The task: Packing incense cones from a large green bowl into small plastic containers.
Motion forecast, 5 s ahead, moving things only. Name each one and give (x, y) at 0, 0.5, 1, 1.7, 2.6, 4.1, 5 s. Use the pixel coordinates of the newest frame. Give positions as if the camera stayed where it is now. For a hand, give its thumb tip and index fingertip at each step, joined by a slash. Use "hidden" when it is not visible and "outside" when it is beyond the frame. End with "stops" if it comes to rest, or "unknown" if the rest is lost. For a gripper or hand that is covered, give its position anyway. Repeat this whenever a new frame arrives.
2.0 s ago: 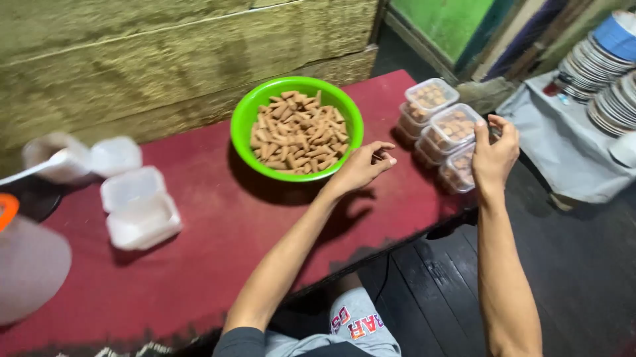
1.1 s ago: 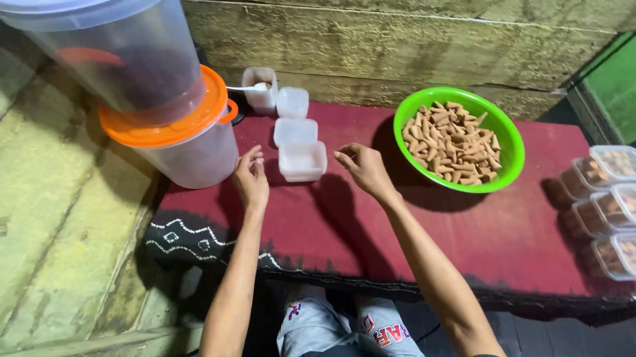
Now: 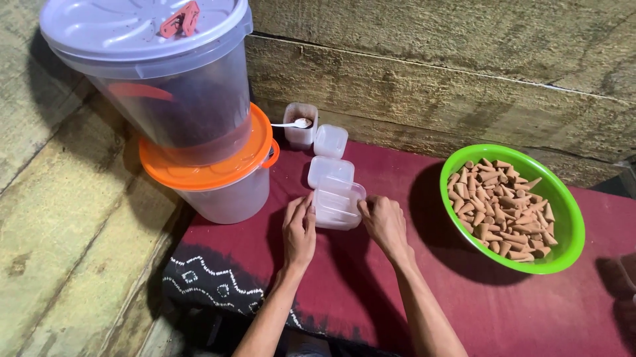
clear plastic container: (339, 200) (405, 248) (439, 279) stops
brown incense cone: hidden hidden hidden hidden hidden (522, 228) (432, 271)
left hand: (310, 208)/(312, 193) (333, 222)/(341, 215) (418, 277)/(420, 262) (484, 190)/(488, 174) (473, 202)/(482, 195) (490, 207)/(497, 207) (421, 266)/(424, 258)
right hand: (360, 204)/(364, 216) (434, 253)/(435, 273) (467, 286)/(465, 303) (502, 237)/(509, 229) (528, 200)/(521, 197) (525, 233)/(526, 226) (442, 275)/(445, 270)

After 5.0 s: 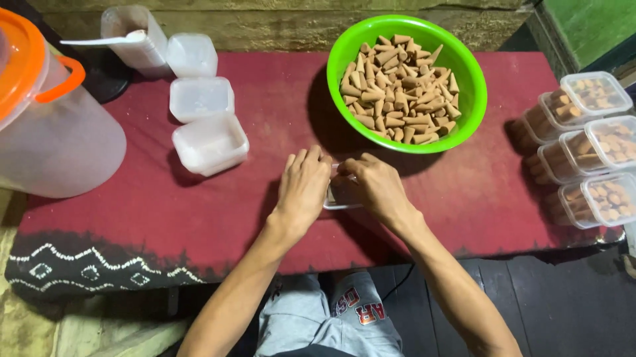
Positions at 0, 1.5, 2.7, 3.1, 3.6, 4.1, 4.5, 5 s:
brown incense cone: hidden hidden hidden hidden hidden hidden (368, 124) (352, 178)
brown incense cone: hidden hidden hidden hidden hidden (456, 93) (412, 145) (366, 176)
left hand: (325, 180)/(325, 171) (345, 90)/(350, 84) (373, 92)/(371, 85) (397, 91)/(405, 91) (410, 97)/(396, 109) (406, 90)/(404, 91) (372, 126)/(375, 120) (354, 181)/(356, 177)
right hand: (345, 183)/(346, 177) (384, 101)/(380, 92) (419, 100)/(418, 91) (444, 90)/(443, 79) (442, 100)/(442, 94) (459, 86)/(460, 84) (422, 147)/(415, 138) (372, 177)/(379, 177)

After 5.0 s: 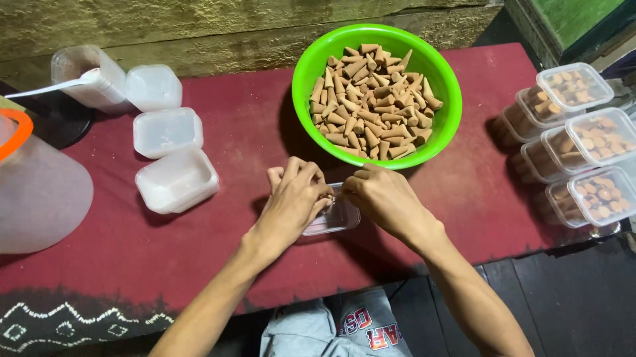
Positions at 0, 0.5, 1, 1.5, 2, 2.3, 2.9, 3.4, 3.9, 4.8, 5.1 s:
left hand: (330, 204)/(332, 200) (323, 205)/(320, 199) (312, 189)/(313, 177) (340, 63)/(349, 62) (362, 69)/(365, 60) (338, 59)/(353, 56) (337, 46)/(336, 54) (341, 57)/(356, 51) (340, 91)/(342, 88) (302, 217)/(310, 211) (301, 214)/(307, 209)
right hand: (348, 198)/(355, 197) (341, 197)/(344, 197) (365, 186)/(363, 182) (426, 58)/(416, 48) (415, 68)/(427, 69) (410, 87)/(421, 73) (411, 91)/(419, 80) (413, 89)/(420, 81) (418, 85)/(424, 66) (328, 217)/(330, 215) (328, 216)/(325, 212)

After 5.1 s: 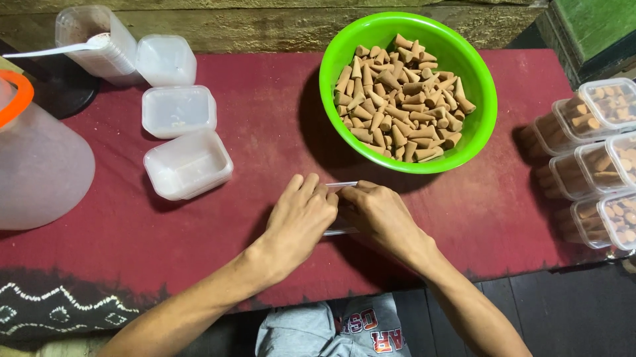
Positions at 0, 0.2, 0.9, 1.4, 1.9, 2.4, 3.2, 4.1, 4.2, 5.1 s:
left hand: (318, 210)/(326, 206) (313, 213)/(326, 206) (318, 183)/(317, 169) (354, 116)/(356, 104) (356, 110)/(361, 98) (367, 103)/(357, 101) (364, 109)/(358, 97) (379, 151)/(369, 141) (380, 152)/(370, 143) (401, 118)/(407, 107)
right hand: (347, 215)/(345, 210) (348, 216)/(345, 210) (394, 173)/(391, 164) (396, 119)/(396, 104) (418, 104)/(414, 92) (420, 98)/(414, 91) (451, 97)/(446, 87) (442, 110)/(442, 103) (448, 127)/(446, 123) (481, 118)/(480, 112)

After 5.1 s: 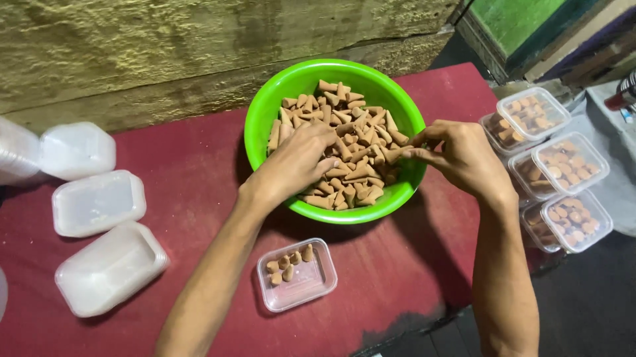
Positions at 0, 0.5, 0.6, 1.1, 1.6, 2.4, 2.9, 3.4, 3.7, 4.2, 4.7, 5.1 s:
brown incense cone: hidden hidden (354, 143) (295, 263) (304, 252) hidden hidden (290, 264) (297, 267) stops
brown incense cone: (396, 154) (387, 168) (387, 165) (368, 195) (315, 258) hidden hidden (307, 260) stops
left hand: (334, 166)/(338, 153) (356, 155)/(364, 142) (350, 154)/(356, 144) (294, 276)/(294, 275) (301, 267)/(297, 269) (297, 271)/(294, 267) (291, 281)/(288, 268) (282, 276)/(276, 267) (285, 233)/(278, 223) (307, 162)/(304, 158) (305, 161)/(304, 154) (301, 162)/(305, 155)
right hand: (409, 155)/(407, 149) (388, 177)/(393, 155) (386, 177)/(394, 160) (374, 210)/(368, 200) (321, 276)/(325, 275) (307, 269)/(313, 268) (311, 270)/(312, 267) (316, 272)/(314, 266) (365, 232)/(362, 215) (378, 133)/(383, 128) (374, 123)/(386, 119) (373, 135)/(377, 135)

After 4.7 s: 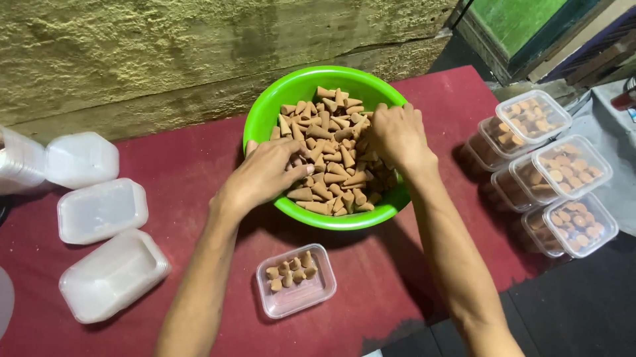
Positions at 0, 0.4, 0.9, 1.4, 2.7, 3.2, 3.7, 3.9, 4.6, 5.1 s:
brown incense cone: hidden hidden (341, 153) (358, 150) (290, 293) hidden hidden hidden (289, 293) (289, 293)
left hand: (304, 171)/(304, 163) (301, 172)/(305, 165) (302, 167)/(308, 160) (308, 185)/(308, 171) (282, 302)/(269, 306) (283, 303)/(272, 298) (279, 300)/(270, 300) (277, 298)/(267, 298) (291, 200)/(279, 177) (263, 153)/(270, 148)
right hand: (374, 131)/(386, 127) (372, 143)/(377, 143) (340, 149)/(338, 130) (352, 153)/(350, 138) (290, 301)/(298, 302) (290, 305)/(297, 304) (288, 307)/(296, 307) (291, 304)/(297, 305) (337, 186)/(332, 161) (331, 159)/(328, 149)

